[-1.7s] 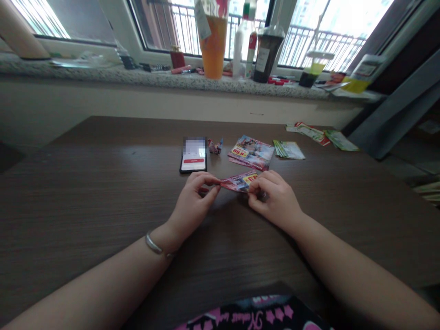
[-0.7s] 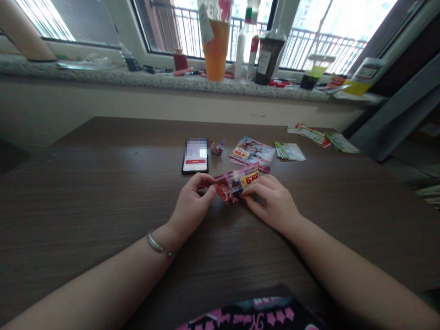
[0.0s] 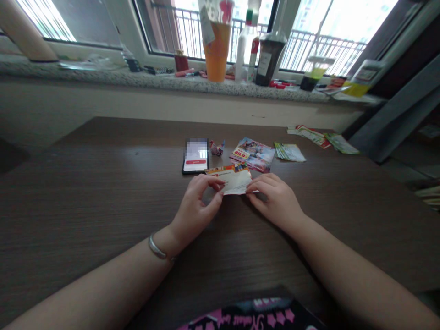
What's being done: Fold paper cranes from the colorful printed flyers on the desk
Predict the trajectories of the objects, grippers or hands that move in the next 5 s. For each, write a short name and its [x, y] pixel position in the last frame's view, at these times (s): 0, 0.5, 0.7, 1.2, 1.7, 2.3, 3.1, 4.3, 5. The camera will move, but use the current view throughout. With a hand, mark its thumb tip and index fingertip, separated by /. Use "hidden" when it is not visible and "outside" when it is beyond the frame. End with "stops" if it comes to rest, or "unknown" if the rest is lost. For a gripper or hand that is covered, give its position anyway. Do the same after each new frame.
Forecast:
colorful creased paper flyer: [231, 181] [231, 187] [231, 187] [228, 192] [227, 194] [227, 194] [226, 192] [230, 192] [230, 194]
left hand: [220, 192]/[223, 186] [225, 196]/[231, 193] [225, 200]/[231, 200] [230, 211]/[237, 210] [235, 222]/[245, 223] [232, 225]/[246, 219] [235, 226]/[246, 217] [234, 227]/[248, 215] [235, 228]/[252, 220]
right hand: [250, 194]/[247, 195] [246, 205]/[245, 208] [247, 205]/[246, 208] [251, 198]/[246, 197] [251, 197]/[246, 198] [249, 193]/[246, 185] [247, 188]/[249, 187] [250, 188]/[253, 188] [247, 187]/[247, 174]

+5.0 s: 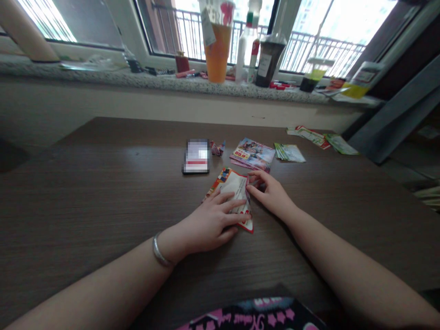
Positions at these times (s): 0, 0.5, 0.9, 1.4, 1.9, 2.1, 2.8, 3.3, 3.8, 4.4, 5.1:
colorful creased paper flyer: [231, 194] [233, 194] [234, 194] [233, 194] [234, 196] [234, 201] [236, 205] [232, 200] [231, 201] [231, 199] [230, 197]
left hand: [236, 228]/[253, 220] [237, 229]/[253, 216] [236, 229]/[251, 216] [233, 222]/[242, 197] [233, 219]/[238, 183] [236, 218]/[238, 181] [236, 221]/[241, 191] [234, 205]/[229, 204] [235, 204]/[233, 204] [233, 206]/[237, 201] [229, 200]/[233, 200]
right hand: [248, 187]/[248, 175] [249, 185]/[249, 178] [249, 186]/[251, 178] [247, 190]/[250, 187] [246, 194]/[246, 191] [245, 197]/[242, 196] [244, 197]/[242, 199] [242, 203]/[237, 197] [237, 208]/[237, 203] [241, 202]/[243, 207] [239, 209]/[236, 197]

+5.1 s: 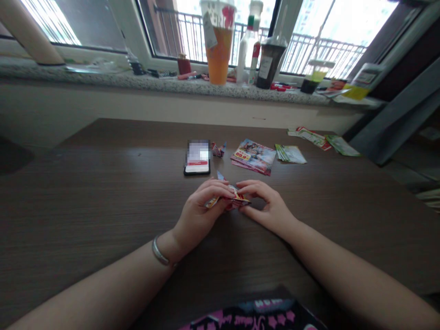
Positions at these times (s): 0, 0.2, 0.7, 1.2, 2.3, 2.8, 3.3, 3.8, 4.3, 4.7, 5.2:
colorful creased paper flyer: [232, 197] [231, 194] [232, 192] [233, 203] [245, 194] [243, 201] [241, 211] [241, 213] [242, 213] [242, 217] [244, 218]
left hand: [231, 200]/[235, 200] [231, 202]/[236, 201] [230, 203]/[236, 206] [231, 203]/[235, 201] [238, 204]/[233, 204] [232, 198]/[228, 198] [230, 200]/[228, 197] [226, 201]/[226, 198] [227, 204]/[227, 203] [227, 206]/[232, 206] [232, 208]/[235, 210]
right hand: [241, 209]/[237, 197] [243, 205]/[239, 196] [246, 199]/[242, 196] [248, 198]/[246, 195] [252, 202]/[247, 188] [254, 197]/[246, 192] [249, 200]/[248, 197] [250, 201]/[247, 197] [251, 200]/[246, 197] [250, 203]/[244, 203] [249, 205]/[243, 205]

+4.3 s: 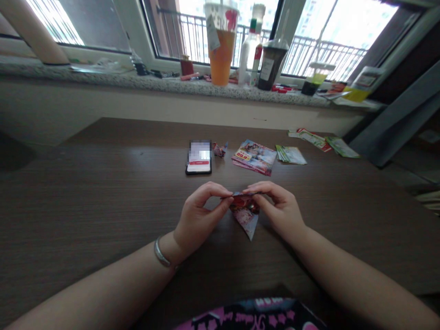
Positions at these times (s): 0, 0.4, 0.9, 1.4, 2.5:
colorful creased paper flyer: [244, 209] [244, 212] [245, 213] [246, 215] [247, 219]
left hand: [230, 200]/[230, 199] [230, 202]/[234, 202] [234, 204]/[237, 206] [233, 205]/[236, 210] [237, 208]/[239, 211]
right hand: [253, 197]/[247, 194] [252, 200]/[246, 199] [251, 201]/[245, 201] [250, 204]/[247, 203] [248, 209]/[246, 209]

